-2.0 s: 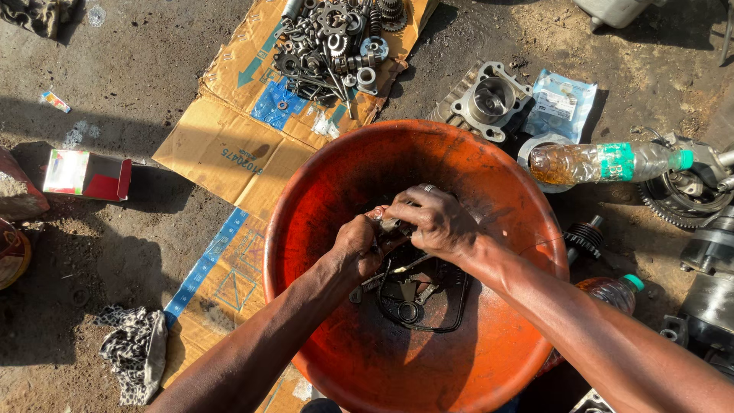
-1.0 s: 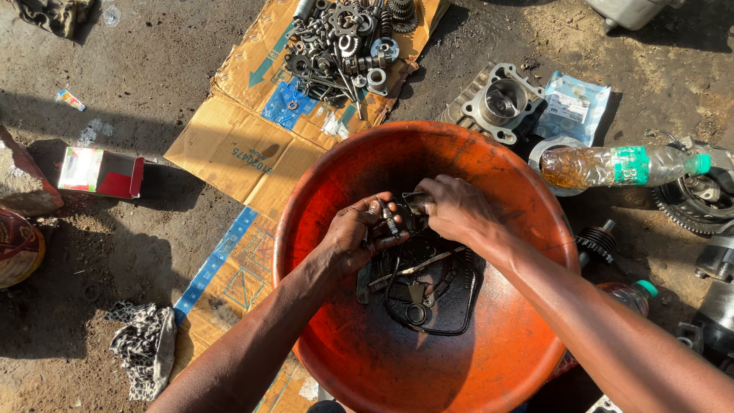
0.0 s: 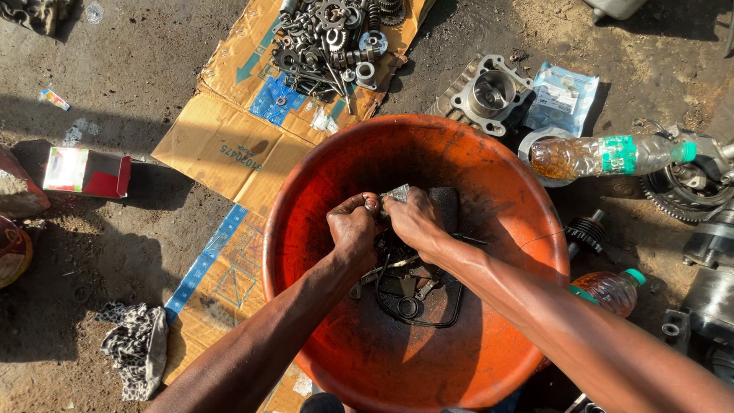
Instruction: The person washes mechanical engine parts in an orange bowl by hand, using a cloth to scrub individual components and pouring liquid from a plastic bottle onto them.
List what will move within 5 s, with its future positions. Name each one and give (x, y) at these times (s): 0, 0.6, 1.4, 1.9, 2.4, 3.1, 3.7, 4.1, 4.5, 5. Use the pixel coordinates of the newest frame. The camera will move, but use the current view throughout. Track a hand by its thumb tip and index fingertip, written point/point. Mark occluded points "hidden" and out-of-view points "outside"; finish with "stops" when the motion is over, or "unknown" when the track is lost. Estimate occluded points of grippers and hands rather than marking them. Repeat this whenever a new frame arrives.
small metal engine pins: (377, 210) (382, 203) (385, 211) (381, 214) (382, 212) (383, 215) (387, 221) (351, 211) (344, 205) (344, 213)
small grey scrubbing cloth: (397, 195) (405, 196) (422, 195) (416, 189) (409, 195) (415, 201) (417, 197) (425, 193) (404, 207) hidden
dark rectangular abrasive pad: (444, 208) (444, 208) (444, 208) (444, 208) (444, 208) (444, 208) (444, 208) (444, 208) (444, 208) (475, 202)
left hand: (375, 204)/(383, 203) (380, 193)/(382, 193) (370, 196)/(381, 187) (371, 198)/(374, 185) (379, 207)/(385, 203) (375, 210)/(379, 200) (381, 207)/(390, 208) (344, 185)/(356, 183) (340, 178)/(352, 175) (343, 185)/(355, 184)
right hand: (390, 202)/(404, 205) (395, 203)/(399, 219) (416, 192)/(426, 196) (414, 201)/(423, 186) (396, 204)/(403, 201) (402, 204)/(404, 211) (408, 205)/(416, 201) (425, 206)/(440, 183) (371, 237)/(342, 239) (438, 228)/(425, 219)

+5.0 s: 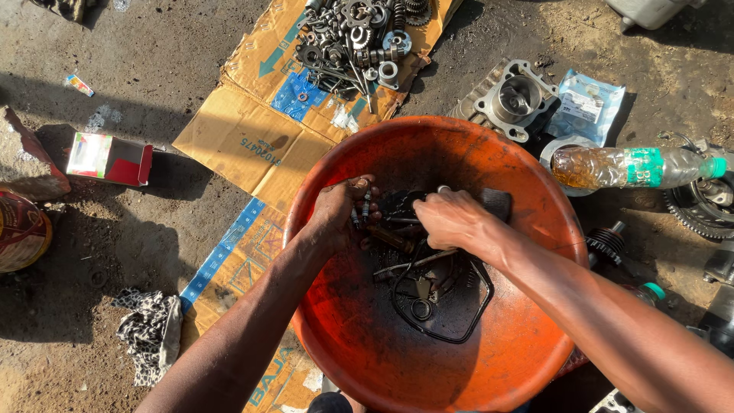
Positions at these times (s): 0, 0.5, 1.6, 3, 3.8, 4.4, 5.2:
small metal engine pins: (361, 210) hidden hidden hidden (373, 216) (404, 228) (404, 226)
flat steel blade: hidden hidden hidden hidden (423, 215) (413, 171) (451, 183)
dark rectangular abrasive pad: (494, 205) hidden (504, 230) stops
black rubber gasket loop: (443, 296) (427, 302) stops
left hand: (362, 182)/(374, 181) (382, 234)/(369, 223) (371, 240)/(363, 224) (382, 199)/(363, 198) (371, 190)/(384, 186) (395, 220)/(402, 209) (395, 220)/(402, 207)
right hand: (454, 230)/(441, 220) (438, 212)/(441, 184) (437, 214)/(435, 215) (434, 207)/(427, 200) (476, 214)/(463, 216) (434, 220)/(425, 207) (421, 214)/(419, 219)

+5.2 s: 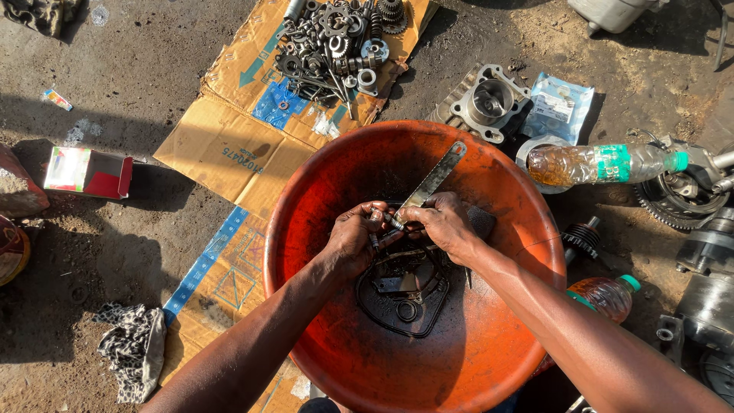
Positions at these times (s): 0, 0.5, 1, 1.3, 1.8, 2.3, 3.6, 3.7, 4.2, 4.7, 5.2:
flat steel blade: (431, 181) (428, 174) (419, 173) (428, 169) (429, 172) (418, 175) (429, 167) (419, 169) (428, 167) (421, 170) (420, 170)

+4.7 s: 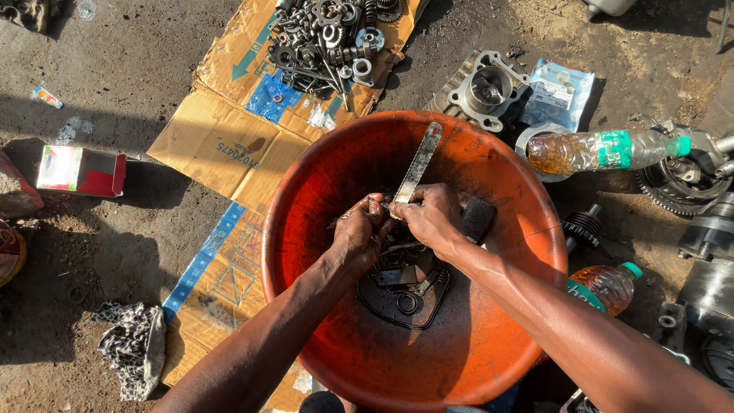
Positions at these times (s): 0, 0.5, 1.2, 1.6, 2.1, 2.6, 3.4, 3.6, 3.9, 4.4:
small grey scrubbing cloth: hidden hidden hidden (430, 209) (397, 205) (412, 200) (417, 189) (411, 193) stops
flat steel blade: (417, 164) (417, 163) (407, 244) stops
left hand: (374, 210)/(383, 197) (376, 213)/(385, 201) (367, 195)/(375, 193) (370, 194)/(378, 194) (375, 201)/(384, 197) (380, 198)/(392, 191) (376, 205)/(382, 193) (377, 201)/(382, 190) (383, 206)/(389, 202) (384, 207)/(393, 204)
right hand: (392, 208)/(396, 211) (393, 209)/(401, 214) (438, 215)/(439, 206) (439, 219)/(431, 207) (415, 205)/(398, 196) (439, 201)/(414, 189) (421, 188)/(420, 178) (403, 198)/(412, 199) (399, 199)/(421, 188) (399, 197)/(418, 193)

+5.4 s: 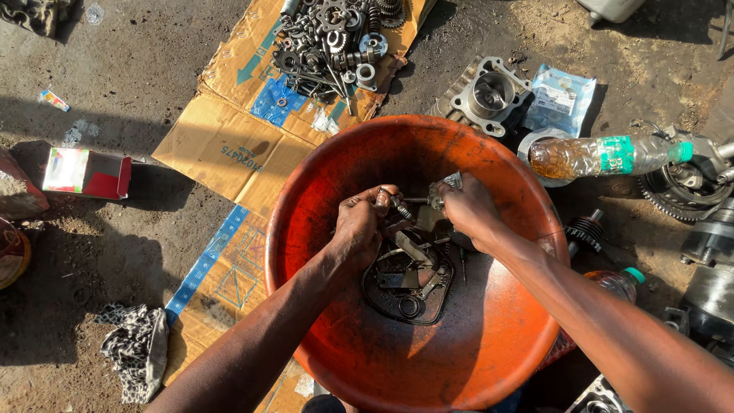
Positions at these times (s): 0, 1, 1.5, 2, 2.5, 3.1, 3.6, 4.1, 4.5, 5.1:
small metal engine pins: (397, 206) (392, 213) (390, 210) (382, 216) (383, 210) (369, 193) hidden hidden hidden hidden
small grey scrubbing cloth: (444, 189) (416, 198) (412, 179) (391, 193) (390, 199) (438, 193) (413, 188) (430, 223) (425, 200) (431, 218)
bronze-tinted metal shaft: hidden hidden hidden hidden hidden hidden hidden hidden (374, 214) (395, 208)
left hand: (382, 193)/(396, 191) (386, 205)/(399, 204) (382, 194)/(400, 189) (383, 187)/(404, 191) (379, 190)/(397, 195) (369, 194)/(378, 184) (359, 224)/(348, 207) (338, 221)/(333, 210) (379, 215)/(373, 197) (378, 199)/(367, 219)
right hand: (435, 182)/(449, 178) (406, 202)/(418, 198) (407, 189)/(412, 174) (390, 202)/(391, 184) (393, 205)/(393, 181) (437, 203)/(445, 187) (417, 197)/(416, 177) (442, 244)/(443, 232) (434, 209)/(432, 189) (450, 235)/(441, 219)

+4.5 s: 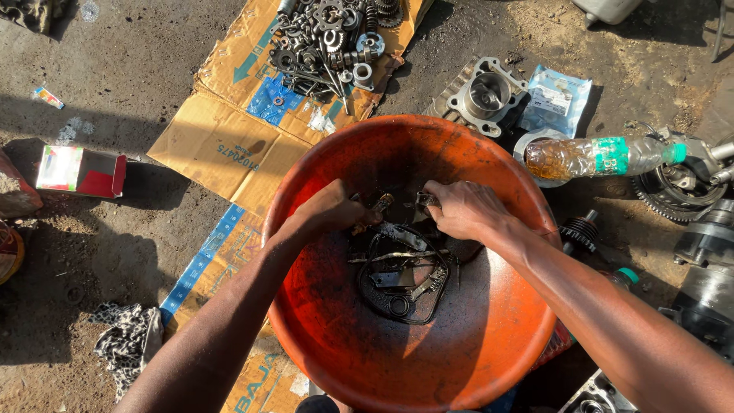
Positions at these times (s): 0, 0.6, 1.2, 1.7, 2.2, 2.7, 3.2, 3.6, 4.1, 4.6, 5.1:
small grey scrubbing cloth: (425, 200) (431, 218) (421, 193) (427, 221) (430, 238) (443, 233) (434, 224) (432, 225) (426, 205) (409, 198) (404, 204)
black rubber gasket loop: (403, 279) (403, 279) (403, 279) (403, 279) (394, 281) stops
bronze-tinted metal shaft: (374, 212) (394, 207) (394, 207) (394, 207) (394, 207) (394, 207) (394, 207) (394, 207) (394, 207) hidden hidden
small dark metal engine part: hidden hidden hidden hidden hidden (401, 231) (392, 218) (381, 218) (376, 235) (385, 238) (387, 235)
left hand: (379, 215)/(373, 197) (379, 198)/(368, 219) (374, 193)/(382, 207) (394, 255)/(397, 246) (396, 256)/(395, 252) (399, 244)/(396, 245) (397, 233)/(399, 235) (394, 211)/(396, 223) (381, 206)/(397, 210) (389, 207)/(392, 224) (378, 200)/(391, 223)
right hand: (434, 209)/(432, 189) (450, 235)/(441, 219) (433, 199)/(438, 201) (446, 241)/(437, 231) (452, 249)/(425, 231) (440, 239)/(430, 231) (410, 226)/(406, 215) (411, 216)/(415, 213) (420, 209)/(424, 193) (398, 203)/(405, 197) (396, 209)/(397, 199)

